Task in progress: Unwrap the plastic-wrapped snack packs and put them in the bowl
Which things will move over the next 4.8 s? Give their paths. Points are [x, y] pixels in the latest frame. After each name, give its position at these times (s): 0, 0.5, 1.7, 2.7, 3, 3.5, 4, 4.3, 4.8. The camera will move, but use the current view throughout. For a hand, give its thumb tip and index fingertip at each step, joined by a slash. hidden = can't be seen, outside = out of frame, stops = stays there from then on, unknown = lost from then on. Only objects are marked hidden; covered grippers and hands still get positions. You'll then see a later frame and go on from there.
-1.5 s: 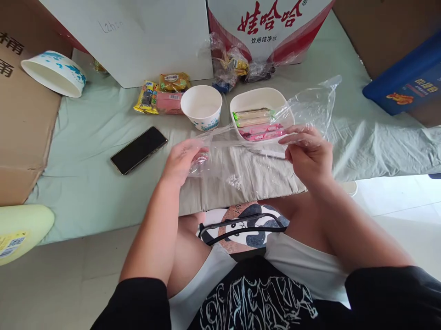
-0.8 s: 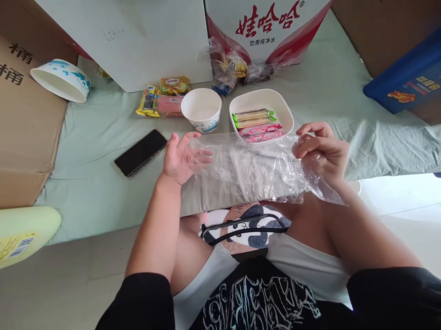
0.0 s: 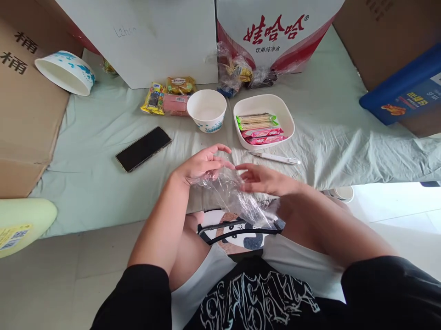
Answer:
clear plastic wrap sheet: [233, 194] [246, 161] [249, 167] [248, 168] [250, 166] [254, 158] [247, 160] [244, 160] [243, 157]
left hand: [226, 167]/[229, 154] [245, 165]/[241, 160] [234, 148]/[233, 151] [235, 157]/[229, 160] [228, 164]/[227, 163] [243, 162]/[232, 145] [235, 154]/[222, 130] [226, 145]/[232, 142] [234, 149]/[227, 145]
right hand: [238, 190]/[233, 179] [251, 156]/[254, 157] [251, 165]/[251, 162] [272, 150]/[269, 135] [262, 160]/[262, 144] [265, 158]/[270, 135] [254, 158]/[255, 153] [252, 159]/[256, 162] [253, 156]/[255, 162]

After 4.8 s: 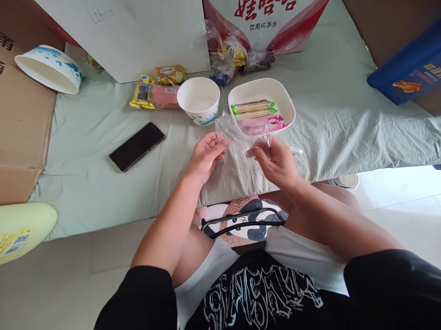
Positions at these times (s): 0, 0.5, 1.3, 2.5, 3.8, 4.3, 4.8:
clear plastic wrap sheet: [240, 149] [239, 149] [235, 148] [243, 142] [187, 68] hidden hidden
left hand: [229, 141]/[223, 137] [228, 144]/[209, 151] [226, 145]/[221, 146] [244, 162]/[232, 138] [217, 152]/[219, 152] [218, 155]/[220, 157] [216, 153]/[215, 158]
right hand: [250, 147]/[253, 154] [251, 141]/[257, 149] [249, 154]/[250, 154] [254, 158]/[259, 157] [186, 68]/[186, 67] [200, 120]/[198, 113] [163, 111]/[166, 95]

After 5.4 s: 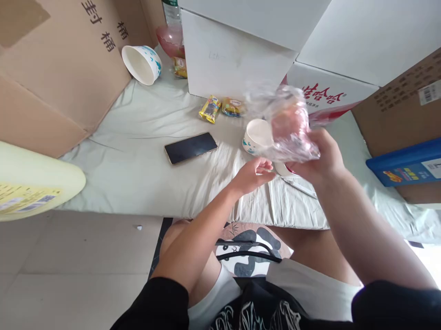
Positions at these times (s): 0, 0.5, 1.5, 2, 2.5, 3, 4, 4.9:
clear plastic wrap sheet: [284, 124] [279, 174] [275, 172] [272, 167] [263, 159] [274, 180] [279, 189] [259, 193]
bunch of pink snack packs: [288, 124] [283, 181] [274, 172] [272, 167] [262, 157] [274, 182] [277, 188] [263, 193]
slim white utility knife: [300, 188] [297, 191] [287, 186] [279, 190] [263, 186] [290, 189] [302, 194] [302, 194]
left hand: [279, 177]/[274, 169] [297, 188]/[279, 163] [275, 171]/[266, 171] [278, 169]/[258, 150] [265, 158]/[245, 140] [275, 172]/[260, 167] [258, 185]/[255, 188] [254, 165]/[248, 170]
right hand: [292, 129]/[287, 135] [298, 188]/[291, 187] [310, 190]/[302, 183] [297, 195]/[292, 196] [284, 197]/[281, 205] [301, 196]/[296, 187] [307, 198]/[300, 194] [272, 201]/[265, 190]

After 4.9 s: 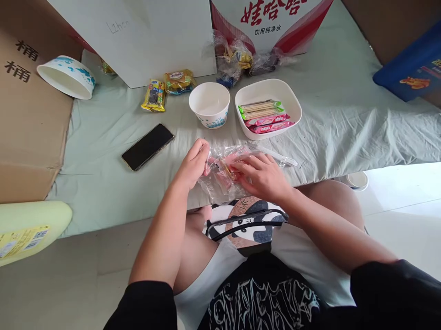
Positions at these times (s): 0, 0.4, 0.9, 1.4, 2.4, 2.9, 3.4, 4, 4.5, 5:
clear plastic wrap sheet: [224, 172] [222, 172] [224, 178] [228, 180] [233, 129] [208, 133] [195, 138] [202, 155] [202, 154] [208, 158]
bunch of pink snack packs: [229, 171] [232, 168] [242, 158] [237, 165] [246, 120] [251, 100] [250, 103] [250, 96] [253, 98] [258, 95]
left hand: [210, 144]/[206, 152] [211, 142]/[206, 150] [204, 147]/[203, 151] [227, 149]/[223, 157] [221, 148]/[217, 150] [219, 155]/[221, 153] [223, 156]/[220, 152] [222, 156]/[223, 155] [223, 155]/[224, 155] [229, 161]/[219, 157]
right hand: [242, 175]/[232, 167] [240, 175]/[230, 161] [247, 165]/[241, 150] [235, 177]/[231, 152] unknown

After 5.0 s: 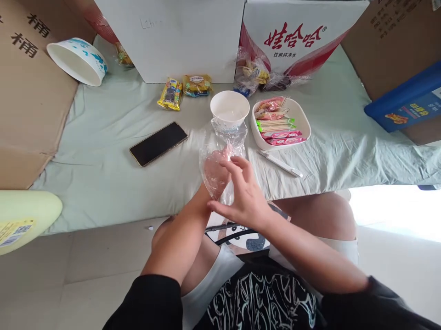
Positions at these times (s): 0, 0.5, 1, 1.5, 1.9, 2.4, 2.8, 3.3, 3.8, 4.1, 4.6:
clear plastic wrap sheet: [223, 160] [225, 166] [254, 153] [260, 179] [258, 175] [269, 188] [270, 195] [292, 201] [278, 212] [275, 202] [277, 173]
left hand: [243, 165]/[235, 161] [232, 158]/[234, 160] [238, 152]/[236, 147] [254, 160]/[251, 165] [244, 159]/[244, 161] [242, 178]/[233, 175] [229, 179]/[216, 163] [240, 187]/[228, 186] [258, 159]/[252, 164] [251, 143]/[254, 156] [273, 188]/[260, 183]
right hand: [210, 202]/[216, 166] [219, 209]/[225, 186] [289, 170]/[291, 174] [297, 185]/[298, 179] [283, 180]/[282, 181] [327, 171]/[313, 181] [316, 182]/[321, 169] [345, 194]/[341, 196] [329, 179]/[293, 179] [278, 205]/[274, 202] [286, 182]/[279, 184]

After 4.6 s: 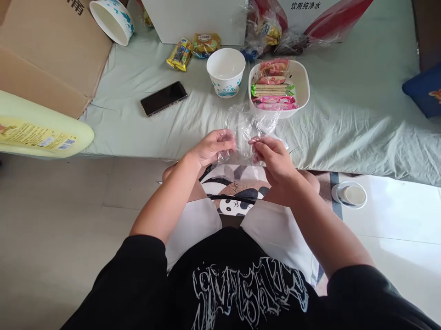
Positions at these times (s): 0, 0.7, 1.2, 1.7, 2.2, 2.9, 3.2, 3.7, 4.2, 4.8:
clear plastic wrap sheet: [247, 133] [236, 139] [237, 142] [242, 140] [236, 138] [234, 138] [239, 136] [239, 140] [236, 131] [242, 126]
left hand: [238, 145]/[232, 142] [227, 127]/[227, 126] [218, 132]/[223, 137] [226, 126]/[225, 137] [227, 129]/[213, 130] [223, 131]/[219, 113] [232, 129]/[227, 130] [224, 128]/[221, 129] [224, 131]/[216, 116] [246, 139]/[238, 120]
right hand: [251, 142]/[249, 146] [254, 140]/[247, 133] [256, 143]/[249, 141] [253, 141]/[247, 132] [264, 138]/[258, 135] [245, 139]/[251, 139] [249, 137]/[252, 134] [254, 136]/[254, 140] [251, 136]/[260, 128] [248, 139]/[250, 143]

